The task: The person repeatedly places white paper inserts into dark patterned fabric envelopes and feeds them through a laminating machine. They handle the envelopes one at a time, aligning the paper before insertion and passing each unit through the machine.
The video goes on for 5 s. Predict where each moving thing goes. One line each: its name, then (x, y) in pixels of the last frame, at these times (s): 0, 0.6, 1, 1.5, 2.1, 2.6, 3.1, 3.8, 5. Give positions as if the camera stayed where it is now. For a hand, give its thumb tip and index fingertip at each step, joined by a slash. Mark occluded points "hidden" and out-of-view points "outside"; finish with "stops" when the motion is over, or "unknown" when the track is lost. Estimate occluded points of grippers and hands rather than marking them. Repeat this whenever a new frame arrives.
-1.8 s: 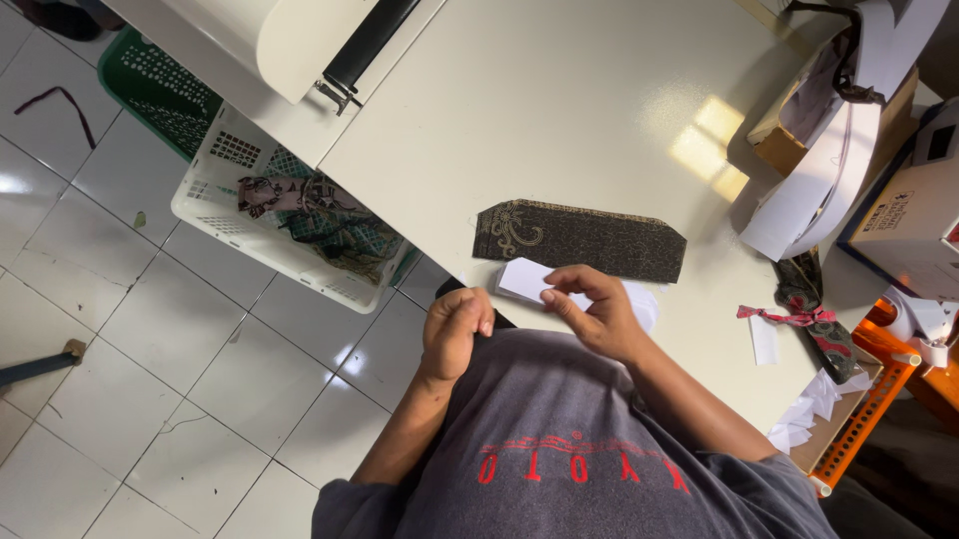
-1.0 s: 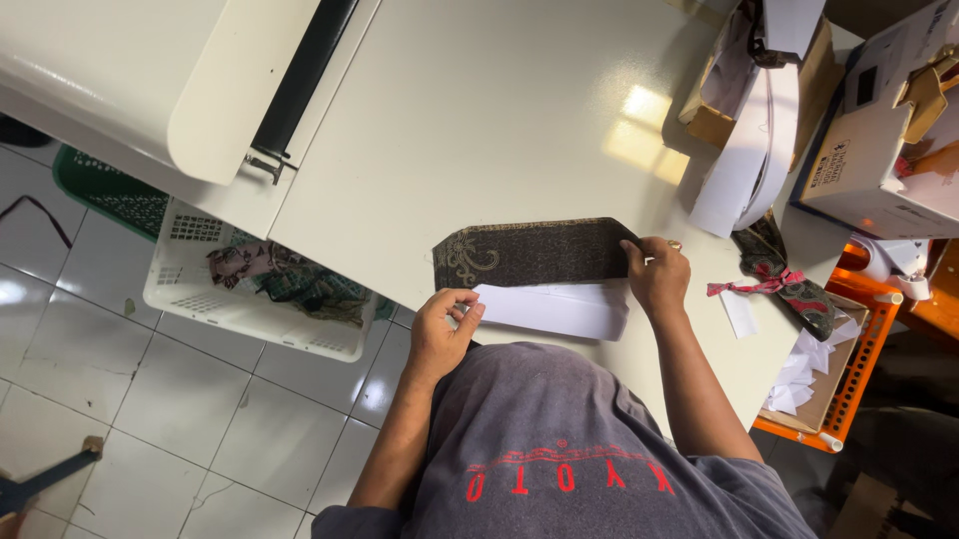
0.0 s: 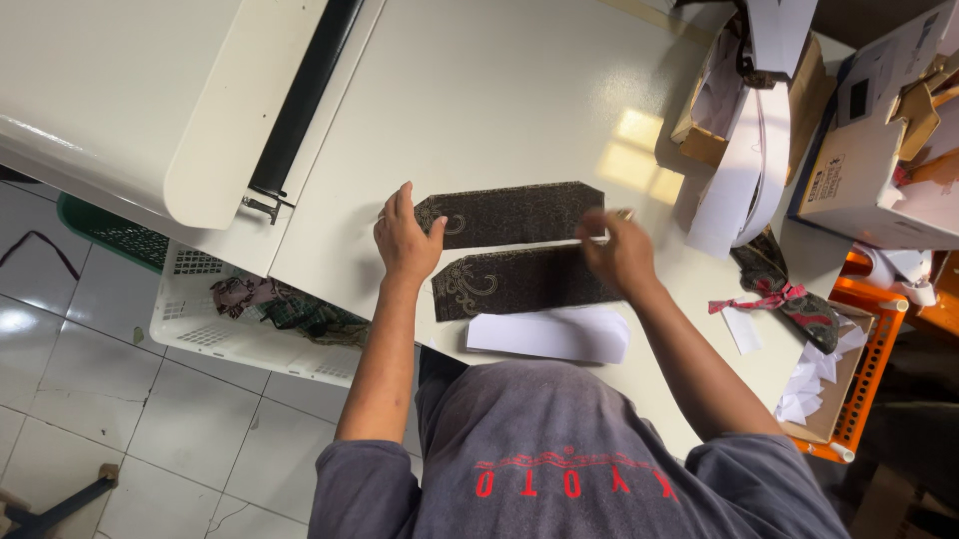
dark patterned fabric piece: (509, 214) (510, 216) (510, 216) (511, 215) (512, 216) (511, 215) (493, 167) (336, 53) (310, 62)
white paper insert: hidden (539, 331) (529, 282) (511, 212) (513, 214) (512, 214) (495, 159) (328, 42) (310, 36)
left hand: (441, 219)/(406, 185) (528, 330)/(510, 283) (474, 283)/(477, 274) (447, 220)/(436, 219) (449, 222)/(435, 222) (449, 219)/(435, 222) (392, 237)/(384, 248) (398, 245)/(391, 258) (410, 231)/(406, 237)
right hand: (578, 231)/(584, 218) (557, 341)/(557, 323) (583, 295)/(588, 283) (577, 205)/(585, 204) (579, 211)/(591, 204) (581, 208)/(593, 196) (473, 219)/(488, 179) (330, 106)/(329, 63) (627, 252)/(634, 261)

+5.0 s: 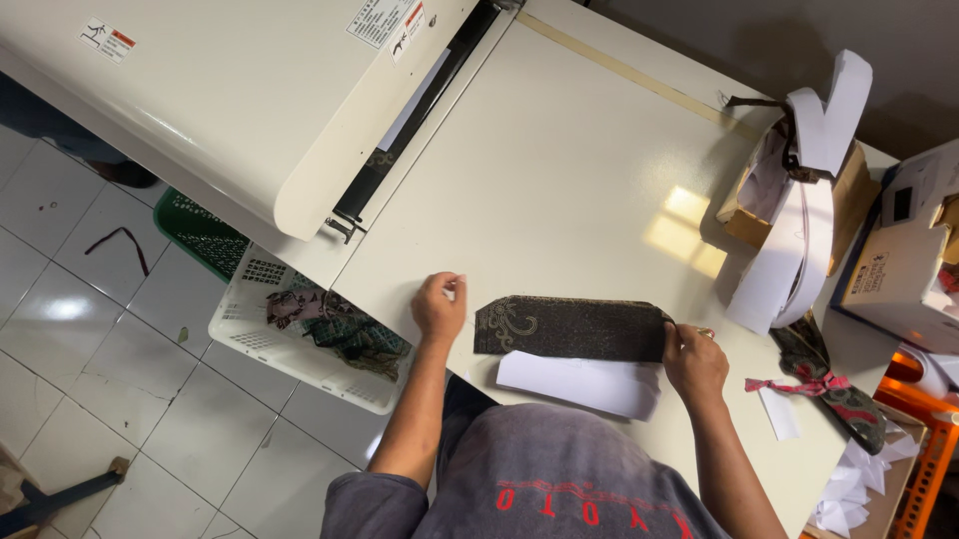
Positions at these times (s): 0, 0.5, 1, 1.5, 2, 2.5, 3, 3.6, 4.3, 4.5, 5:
dark patterned fabric piece: (572, 328) (599, 329) (564, 262) (565, 264) (565, 264) (565, 264) (567, 267) (568, 264) (524, 180) (476, 140) (420, 103)
white paper insert: hidden hidden hidden (571, 384) (565, 381) (567, 305) (565, 269) (569, 266) (526, 175) (476, 135) (418, 95)
left hand: (463, 273)/(458, 278) (558, 336)/(554, 315) (495, 265)/(468, 232) (540, 322)/(523, 294) (537, 397)/(539, 358) (506, 295)/(495, 296) (505, 262)/(494, 259) (505, 258)/(493, 260) (445, 273)/(434, 281) stops
right hand: (667, 324)/(673, 333) (664, 318)/(657, 312) (630, 261)/(642, 244) (581, 396)/(589, 375) (592, 389)/(588, 385) (635, 308)/(634, 311) (633, 271)/(638, 274) (636, 267)/(641, 269) (515, 227)/(528, 192) (475, 189)/(481, 153) (441, 174)/(444, 139)

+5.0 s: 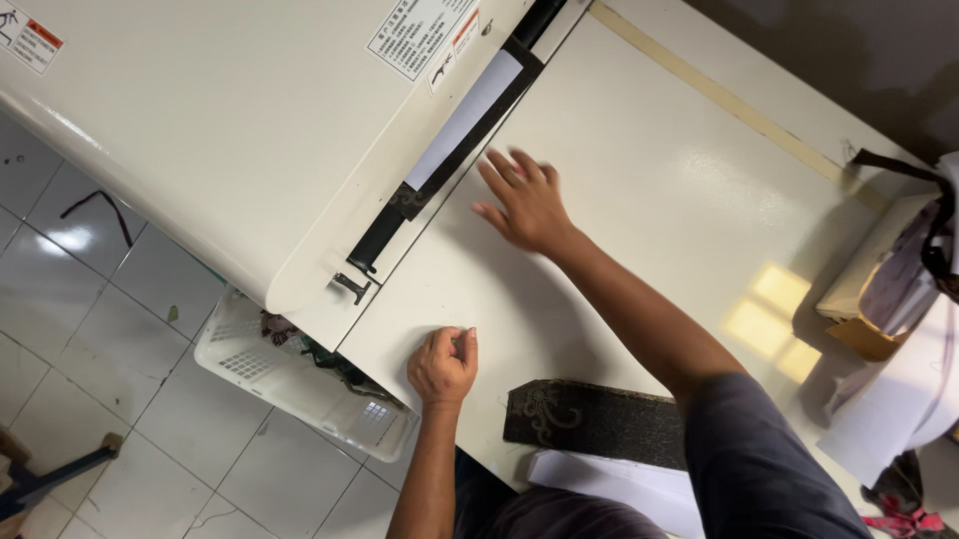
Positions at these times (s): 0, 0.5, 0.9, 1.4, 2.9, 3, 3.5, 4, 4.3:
dark patterned fabric piece: (607, 422) (607, 422) (617, 402) (637, 442) (601, 313) (601, 313) (601, 313) (606, 320) (608, 321)
white paper insert: hidden hidden hidden hidden (625, 498) (619, 495) (619, 359) (615, 328) (616, 329)
left hand: (470, 329)/(458, 337) (467, 314)/(455, 323) (467, 310)/(458, 317) (628, 445)/(635, 394) (585, 488)/(588, 462) (584, 464)/(580, 454) (536, 329)/(529, 322) (535, 304)/(520, 306) (536, 304)/(518, 305)
right hand: (476, 207)/(482, 160) (720, 419)/(750, 409) (721, 405)/(731, 416) (704, 455)/(705, 446) (631, 481)/(635, 472) (641, 470)/(648, 461) (689, 336)/(687, 332) (675, 306)/(684, 308) (676, 305)/(688, 307)

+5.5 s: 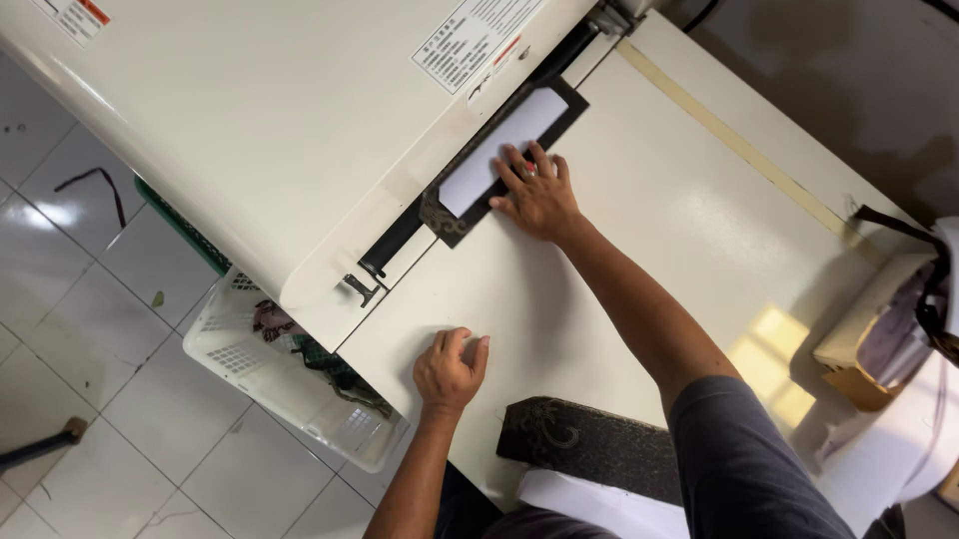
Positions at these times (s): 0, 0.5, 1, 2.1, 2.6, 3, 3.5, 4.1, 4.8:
dark patterned fabric piece: (503, 160) (480, 150) (480, 150) hidden hidden hidden hidden hidden hidden
white paper insert: (503, 151) (482, 135) (482, 135) hidden hidden hidden hidden hidden hidden
dark patterned fabric piece: (599, 451) (599, 451) (608, 425) (642, 480) (619, 363) stops
white paper insert: hidden hidden hidden hidden hidden (593, 492) (595, 491) (607, 366) (605, 349)
left hand: (485, 337)/(466, 335) (484, 339)/(465, 337) (477, 319)/(460, 317) (609, 472)/(626, 415) (530, 332)/(519, 324) (546, 370)/(534, 341) (586, 523)/(582, 455) (536, 346)/(527, 345) (532, 327)/(520, 323)
right hand: (484, 199)/(494, 153) (548, 276)/(557, 240) (693, 447)/(716, 446) outside/(694, 538) (700, 373)/(715, 371) (604, 510)/(623, 489) (612, 512)/(618, 509) (676, 386)/(679, 396) (673, 363)/(686, 359)

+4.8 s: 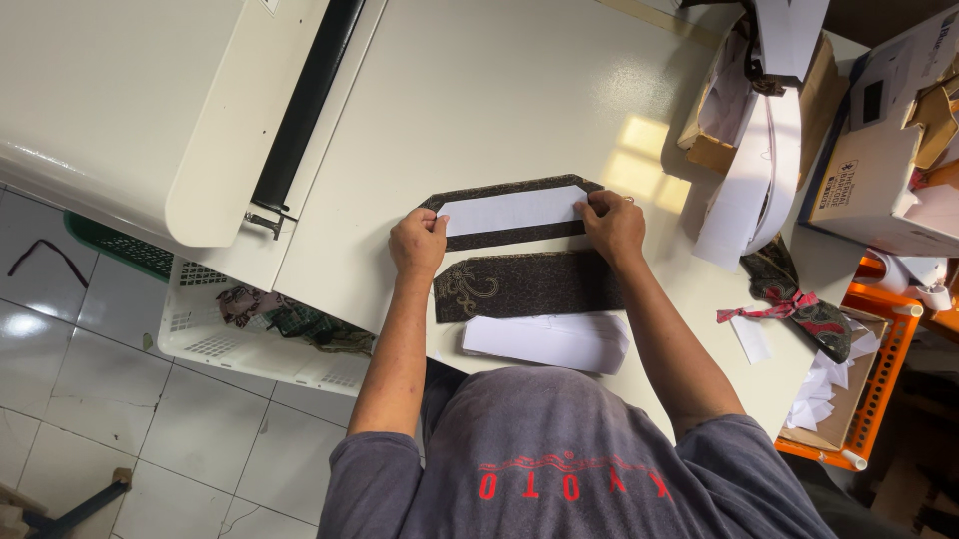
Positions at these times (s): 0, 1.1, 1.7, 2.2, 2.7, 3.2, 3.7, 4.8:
dark patterned fabric piece: (511, 213) (508, 199) (499, 186) (368, 72) (312, 54) (312, 54) (312, 54) hidden
white paper insert: (512, 211) (513, 195) (505, 179) (364, 60) (309, 31) (309, 31) (309, 31) hidden
dark patterned fabric piece: (532, 286) (532, 286) (532, 286) (532, 286) (532, 286) (543, 276) (534, 272) (556, 281)
left hand: (446, 217)/(436, 218) (436, 228)/(426, 214) (408, 249)/(393, 238) (415, 243)/(393, 233) (416, 248)/(394, 237) (405, 229)/(385, 218) (437, 239)/(417, 225) (541, 295)/(529, 258)
right hand: (579, 205)/(592, 199) (484, 251)/(502, 209) (480, 242)/(498, 201) (392, 130)/(384, 89) (403, 149)/(400, 123) (620, 270)/(643, 255) (621, 265)/(628, 262) (615, 314)/(604, 304)

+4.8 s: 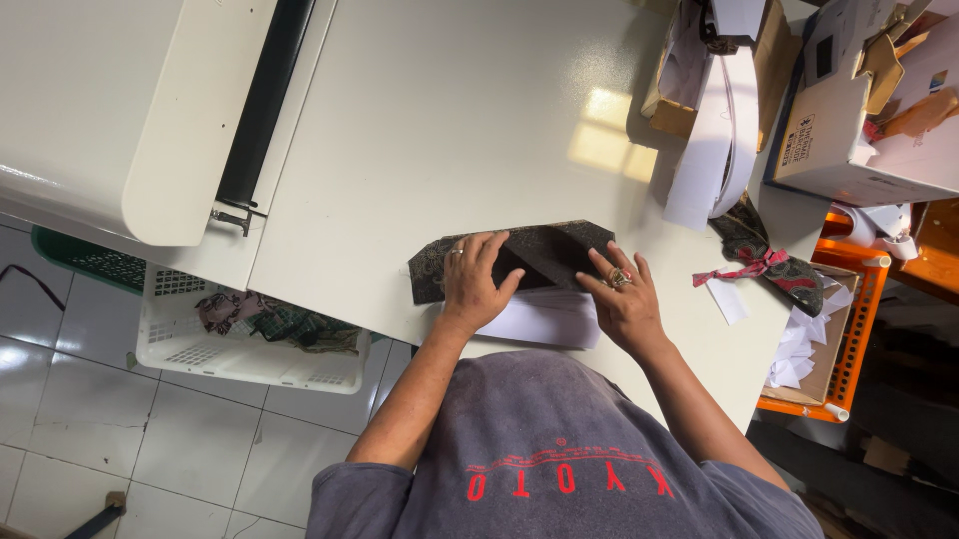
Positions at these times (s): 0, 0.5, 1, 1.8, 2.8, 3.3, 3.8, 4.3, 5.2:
dark patterned fabric piece: (532, 256) (500, 220) (472, 179) (472, 179) (473, 181) (475, 180) (476, 178) (468, 167) (289, 43)
white paper insert: hidden hidden (519, 319) (520, 304) (477, 183) (478, 182) (481, 178) (478, 167) (300, 46)
left hand: (520, 273)/(505, 236) (417, 227)/(421, 215) (446, 239)/(414, 208) (520, 332)/(504, 270) (413, 194)/(402, 196) (414, 197)/(401, 198) (414, 192)/(403, 194) (368, 234)/(359, 235) (384, 241)/(369, 242)
right hand: (594, 286)/(582, 276) (589, 196)/(590, 191) (536, 321)/(542, 288) (533, 316)/(535, 306) (539, 165)/(553, 159) (540, 164)/(554, 162) (545, 156)/(558, 161) (455, 219)/(469, 182) (294, 97)/(289, 49)

